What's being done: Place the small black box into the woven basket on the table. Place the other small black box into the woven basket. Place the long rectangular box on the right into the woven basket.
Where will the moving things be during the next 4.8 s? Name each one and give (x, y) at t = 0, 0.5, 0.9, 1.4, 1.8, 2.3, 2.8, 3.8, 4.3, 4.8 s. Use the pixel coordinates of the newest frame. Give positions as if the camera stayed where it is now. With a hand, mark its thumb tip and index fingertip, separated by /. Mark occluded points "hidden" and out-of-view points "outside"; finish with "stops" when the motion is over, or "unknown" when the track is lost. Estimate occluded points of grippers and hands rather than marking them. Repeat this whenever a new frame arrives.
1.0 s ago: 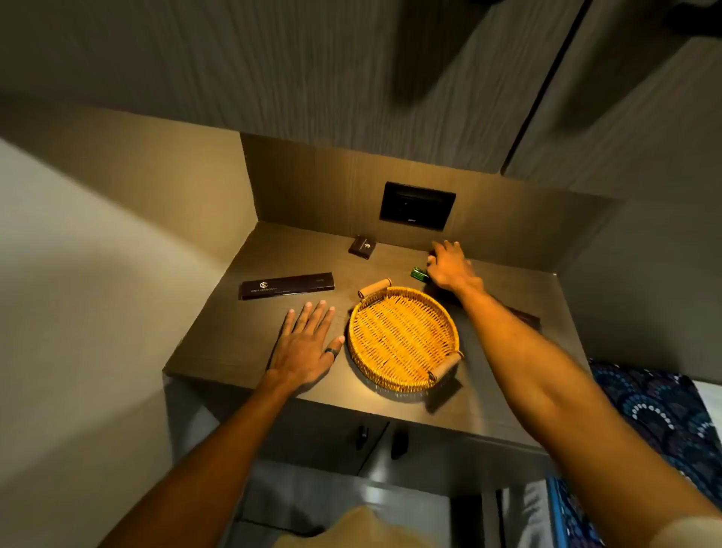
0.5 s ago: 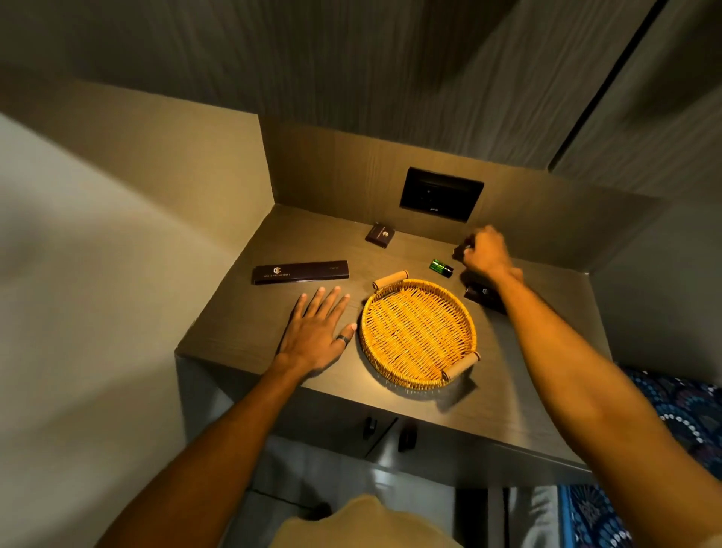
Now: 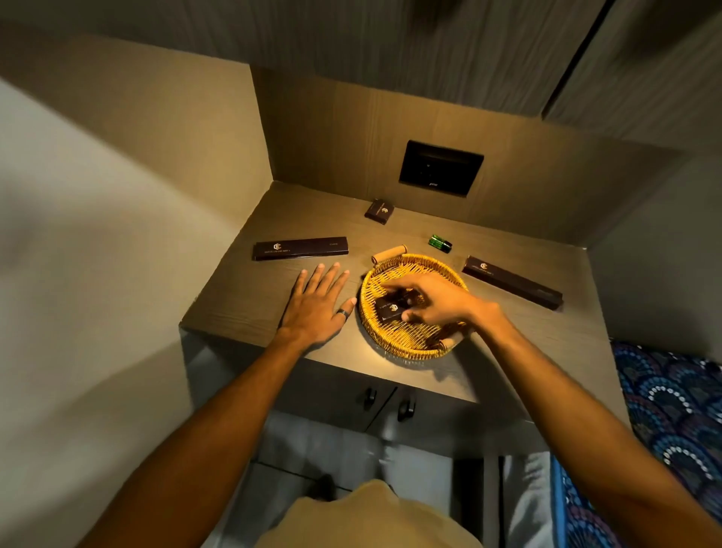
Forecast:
small dark box: (390, 307) (394, 334) (389, 339) stops
small dark box: (379, 211) (379, 211) (379, 211) (379, 211) (379, 223) (403, 276) (413, 319) (407, 307) stops
long dark rectangular box: (512, 282) (512, 282) (512, 282) (512, 282) (512, 282) (512, 282) (512, 282) (495, 282) (454, 307) (443, 329)
left hand: (352, 298)/(345, 268) (353, 302)/(347, 271) (358, 328)/(352, 296) (364, 337)/(358, 305) (363, 311)/(358, 280) (354, 301)/(350, 271) (353, 306)/(346, 276) (337, 302)/(330, 274) (353, 299)/(347, 271) (352, 302)/(346, 273)
right hand: (407, 314)/(386, 281) (414, 334)/(381, 302) (405, 334)/(387, 293) (376, 264)/(394, 245) (388, 244)/(396, 222) (425, 298)/(394, 269) (429, 329)/(401, 297) (497, 294)/(502, 277) (486, 305)/(462, 284) (480, 321)/(451, 295)

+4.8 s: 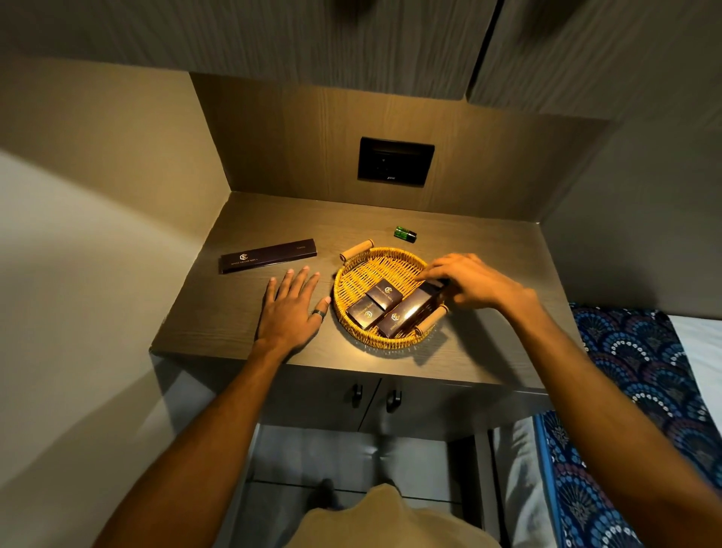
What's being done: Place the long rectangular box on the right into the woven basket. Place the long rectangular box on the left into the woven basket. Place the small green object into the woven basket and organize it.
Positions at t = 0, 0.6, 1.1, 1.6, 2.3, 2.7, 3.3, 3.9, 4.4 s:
long dark rectangular box: (412, 306) (402, 293) stops
long dark rectangular box: (267, 255) (262, 261) (271, 196) (353, 266) (371, 263) stops
small green bottle with black cap: (405, 234) (405, 234) (405, 234) (405, 234) (405, 234) (405, 234) (406, 221) (402, 269) (397, 272)
round woven basket: (388, 297) (388, 297) (388, 297) (388, 297) (388, 297) (388, 297) (388, 297) (388, 297) (373, 301)
left hand: (324, 296)/(315, 270) (323, 308)/(316, 282) (311, 287)/(304, 259) (311, 303)/(301, 276) (325, 295)/(315, 269) (321, 300)/(311, 273) (313, 287)/(302, 261) (320, 299)/(310, 273) (326, 259)/(318, 235)
right hand: (447, 296)/(417, 276) (276, 271)/(272, 237) (316, 218)/(303, 182) (391, 266)/(366, 244) (426, 239)/(420, 195) (418, 254)/(409, 216) (415, 234)/(403, 223) (410, 282)/(394, 265) (397, 280)/(418, 254)

